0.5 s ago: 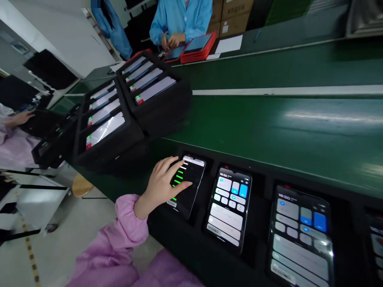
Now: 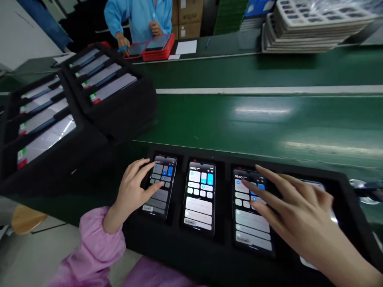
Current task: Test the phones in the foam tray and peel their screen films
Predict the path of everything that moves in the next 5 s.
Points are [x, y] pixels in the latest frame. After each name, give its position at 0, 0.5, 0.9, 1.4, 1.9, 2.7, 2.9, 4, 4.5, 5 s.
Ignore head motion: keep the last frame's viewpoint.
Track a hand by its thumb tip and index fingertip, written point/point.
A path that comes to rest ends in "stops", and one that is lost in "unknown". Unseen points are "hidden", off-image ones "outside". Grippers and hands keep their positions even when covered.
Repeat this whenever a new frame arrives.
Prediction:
black foam tray of four phones: [230, 206] [230, 206] [230, 206] [230, 206] [240, 172] [317, 126] stops
clear screen film: hidden hidden hidden hidden hidden [311, 236] [311, 236] [300, 247] [301, 194] [308, 229]
clear screen film: hidden hidden hidden hidden hidden [281, 228] [281, 228] [281, 228] [281, 228] [258, 245]
left hand: [159, 180]/[155, 164] [161, 180]/[157, 167] [160, 178]/[157, 166] [160, 176]/[157, 164] [155, 180]/[141, 154] [247, 180]/[238, 180] [281, 199]/[276, 195] [275, 206]/[283, 214] [243, 179]/[240, 183] [220, 241]/[233, 260]
right hand: [260, 202]/[248, 186] [250, 195]/[238, 185] [194, 186]/[194, 174] [188, 181]/[190, 173] [348, 237]/[366, 205] [290, 188]/[284, 193] [294, 190]/[286, 192] outside/[348, 284] [340, 200]/[329, 200] outside

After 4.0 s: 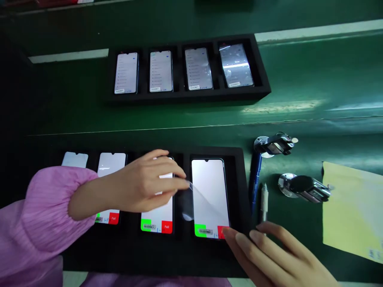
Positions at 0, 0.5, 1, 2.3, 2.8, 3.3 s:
clear screen film: [200, 209] [213, 158] [213, 190] [213, 190] [213, 190] hidden
clear screen film: [157, 203] [157, 203] [128, 232] [152, 185] [156, 182] [156, 182]
clear screen film: [110, 183] [110, 183] [110, 183] [110, 183] [110, 183] [79, 197]
left hand: [167, 181]/[178, 186] [149, 157]/[150, 161] [95, 237]/[107, 253] [87, 212]/[94, 223] [75, 277]/[84, 273] [60, 184]/[61, 189]
right hand: [250, 237]/[222, 234] [226, 160]/[222, 161] [186, 273]/[166, 258] [133, 224]/[132, 223] unknown

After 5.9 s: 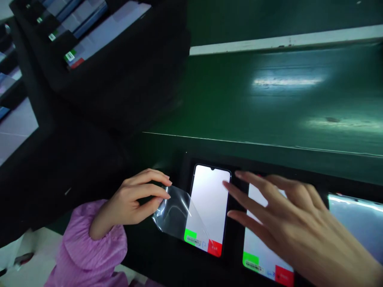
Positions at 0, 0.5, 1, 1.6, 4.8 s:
clear screen film: [178, 215] [186, 215] [218, 161] [205, 207] [205, 207]
left hand: [159, 192]/[168, 198] [167, 188]/[176, 184] [164, 186]/[172, 171] [183, 263]/[188, 237] [197, 250]/[190, 219]
right hand: [243, 208]/[225, 188] [220, 261]/[220, 264] [235, 169]/[237, 173] outside outside

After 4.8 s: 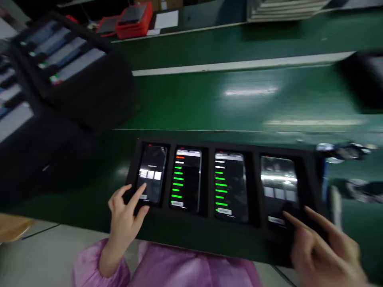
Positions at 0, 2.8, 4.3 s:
left hand: [145, 202]/[145, 187] [185, 218]/[178, 197] [183, 203]/[180, 186]
right hand: [299, 228]/[289, 212] [241, 219]/[234, 210] [289, 213]/[283, 196]

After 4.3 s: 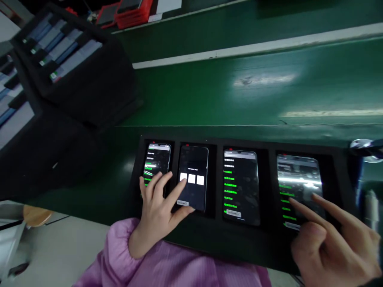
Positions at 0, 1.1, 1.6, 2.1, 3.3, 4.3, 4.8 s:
black foam tray of four phones: [218, 185] [218, 185] [218, 185] [218, 185] [218, 185] [220, 90] [204, 65]
stack of black foam phone trays: [66, 52] [66, 52] [66, 52] [66, 52] [66, 52] [66, 52] [38, 57]
left hand: [186, 204]/[182, 185] [180, 173]/[182, 165] [145, 167]/[143, 154] [147, 168]/[148, 155] [177, 171]/[182, 162] [114, 141]/[116, 133] [85, 160]/[105, 154]
right hand: [305, 218]/[299, 200] [257, 181]/[250, 173] unknown

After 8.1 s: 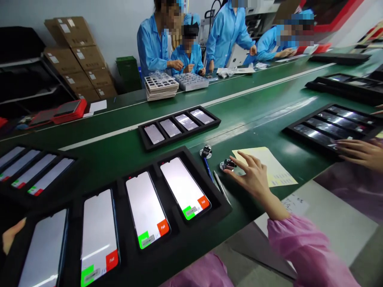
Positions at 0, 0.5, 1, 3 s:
clear screen film: [184, 188] [184, 188] [184, 188] [178, 160]
right hand: [224, 168]/[229, 157] [226, 170]/[230, 158] [181, 163]/[180, 160] [181, 149]/[185, 152]

